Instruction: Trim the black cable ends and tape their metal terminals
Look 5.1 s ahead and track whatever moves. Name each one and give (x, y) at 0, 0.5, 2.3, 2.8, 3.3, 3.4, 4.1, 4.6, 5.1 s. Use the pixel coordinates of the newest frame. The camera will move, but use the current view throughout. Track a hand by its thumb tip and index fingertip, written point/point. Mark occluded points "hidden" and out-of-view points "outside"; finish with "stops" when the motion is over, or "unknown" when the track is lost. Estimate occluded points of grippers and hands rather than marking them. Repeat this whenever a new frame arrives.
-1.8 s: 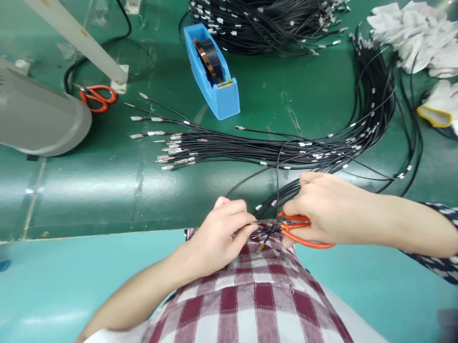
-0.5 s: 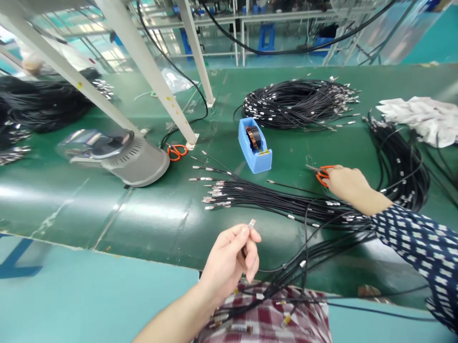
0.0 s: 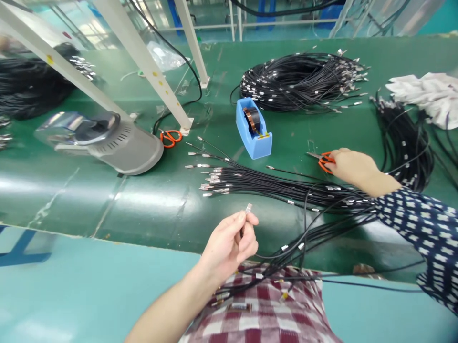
orange-handled scissors: (324, 161) (320, 163) (313, 178) (315, 167) (312, 171) stops
black cable with metal terminal: (246, 214) (261, 228) (266, 232) (243, 220) (243, 216) (240, 215) (242, 217) (239, 211) (235, 209)
small piece of amber tape: hidden hidden hidden hidden hidden hidden (263, 137) (266, 136) (251, 204)
left hand: (249, 211)/(256, 223) (266, 228)/(267, 232) (266, 232)/(271, 236) (244, 216)/(252, 222) (246, 214)/(248, 222) (242, 210)/(245, 220) (245, 215)/(249, 219) (242, 209)/(246, 214) (245, 210)/(246, 205)
right hand: (326, 162)/(332, 162) (315, 169)/(318, 169) (307, 180)/(315, 179) (320, 171)/(322, 173) (315, 169)/(313, 167) (308, 167)/(307, 167) (262, 130)/(267, 138) (267, 130)/(268, 137) (262, 201)/(251, 205)

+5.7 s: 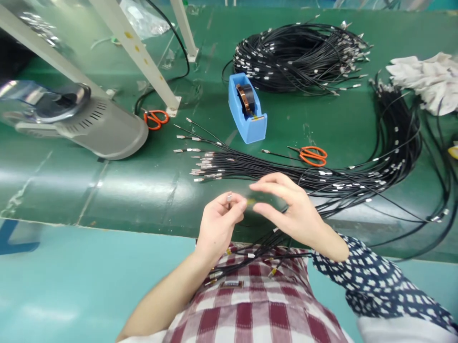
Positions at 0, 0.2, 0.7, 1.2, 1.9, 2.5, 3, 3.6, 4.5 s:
black cable with metal terminal: (230, 201) (229, 204) (232, 205) (235, 210) (235, 209) (232, 203) (233, 205) (231, 207) (236, 213)
small piece of amber tape: (250, 202) (248, 201) (245, 203) (236, 206) (236, 208) (234, 203) (235, 203) (233, 206) (235, 211)
left hand: (250, 200)/(245, 205) (247, 201)/(243, 199) (237, 204)/(236, 194) (239, 210)/(235, 192) (241, 211)/(237, 194) (232, 200)/(231, 202) (232, 201)/(231, 202) (230, 204)/(229, 203) (235, 219)/(242, 194)
right hand: (256, 203)/(250, 189) (252, 198)/(252, 204) (243, 205)/(246, 206) (235, 207)/(241, 213) (236, 206)/(241, 211) (235, 203)/(238, 210) (238, 201)/(237, 208) (232, 203)/(237, 212) (235, 220)/(237, 233)

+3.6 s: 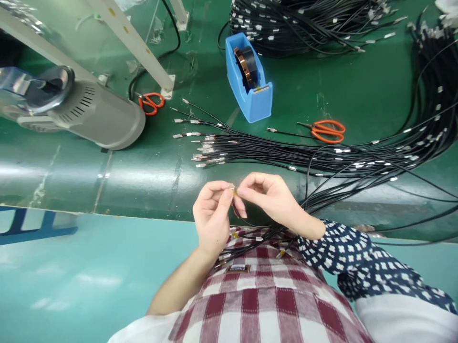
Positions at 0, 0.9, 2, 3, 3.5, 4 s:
black cable with metal terminal: (234, 192) (239, 198) (244, 194) (238, 192) stops
left hand: (232, 189)/(231, 188) (237, 205)/(245, 178) (247, 194)/(243, 190) (217, 182)/(226, 181) (242, 193)/(241, 190) (241, 189)/(240, 193)
right hand: (233, 188)/(240, 197) (238, 206)/(241, 219) (239, 199)/(244, 208) (236, 197)/(241, 202) (235, 207)/(247, 211) (242, 197)/(242, 205)

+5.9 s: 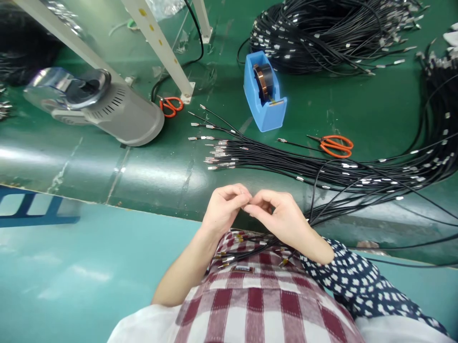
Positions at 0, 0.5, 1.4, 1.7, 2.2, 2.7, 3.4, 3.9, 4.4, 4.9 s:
black cable with metal terminal: (250, 200) (250, 196) (251, 197) (249, 193) (247, 194) (247, 195) (231, 212) hidden hidden hidden
black cable with metal terminal: hidden hidden hidden hidden hidden hidden hidden (213, 169) (215, 167) (216, 183)
small piece of amber tape: (246, 192) (247, 193) (247, 191) (247, 190) (244, 190) (243, 189) (228, 212) hidden hidden hidden
left hand: (253, 197)/(247, 203) (245, 190)/(250, 191) (253, 193)/(247, 198) (249, 192)/(247, 197) (242, 180)/(242, 188) (247, 186)/(252, 189) (234, 187)/(240, 186) (244, 216)/(242, 222) (220, 178)/(213, 159) (207, 177)/(209, 173)
right hand: (246, 206)/(252, 215) (250, 203)/(253, 209) (248, 203)/(254, 211) (252, 198)/(256, 207) (249, 204)/(248, 203) (248, 205)/(249, 210) (249, 215)/(246, 207) (300, 180)/(298, 179) (298, 196)/(297, 195) (298, 207)/(299, 208)

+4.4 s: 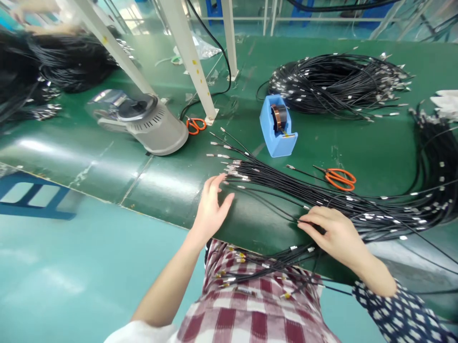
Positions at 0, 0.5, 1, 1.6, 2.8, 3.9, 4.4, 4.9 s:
orange-handled scissors: (336, 177) (336, 177) (336, 179) (326, 197) (323, 247) (324, 255) (323, 240) (312, 243)
black cable with metal terminal: (228, 184) (226, 199) (268, 210) (273, 217) (278, 238) (279, 256) (274, 253) (274, 244)
left hand: (230, 195)/(227, 177) (222, 193)/(223, 190) (282, 219)/(281, 222) (280, 220)/(286, 234) (279, 238)/(283, 239) (284, 255)/(288, 255) (279, 252)/(285, 251) (279, 245)/(282, 246)
right hand: (302, 222)/(301, 221) (302, 233)/(303, 235) (346, 181)/(340, 177) (300, 206)/(305, 202) (313, 252)/(335, 251) (315, 260)/(335, 261) (300, 256)/(317, 256) (291, 244)/(300, 247)

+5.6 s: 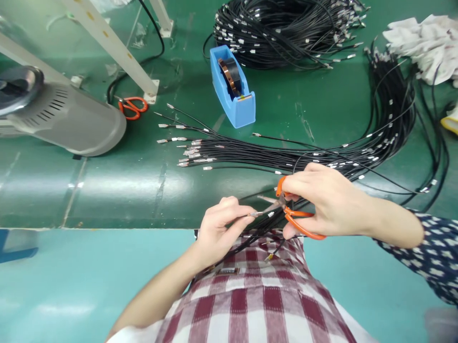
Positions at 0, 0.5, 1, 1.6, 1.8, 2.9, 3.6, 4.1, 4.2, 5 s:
orange-handled scissors: (288, 208) (292, 215) (295, 216) (292, 222) (293, 221) (294, 227) (294, 228) (293, 228) (293, 228) (291, 211)
black cable with metal terminal: (253, 215) (257, 219) (258, 221) (258, 226) (258, 226) (259, 230) (259, 230) (260, 230) (260, 231) (256, 225)
left hand: (252, 216)/(259, 215) (255, 221)/(263, 219) (256, 223)/(263, 223) (255, 227)/(265, 226) (257, 227)/(264, 226) (258, 233)/(266, 230) (259, 233)/(264, 232) (259, 232)/(266, 231) (259, 232)/(266, 231) (255, 226)/(261, 225)
right hand: (278, 226)/(289, 205) (284, 217)/(309, 214) (288, 218)/(311, 214) (290, 225)/(316, 221) (291, 225)/(314, 218) (286, 228)/(312, 222) (289, 226)/(315, 224) (290, 219)/(310, 223) (289, 221)/(307, 224) (281, 215)/(306, 211)

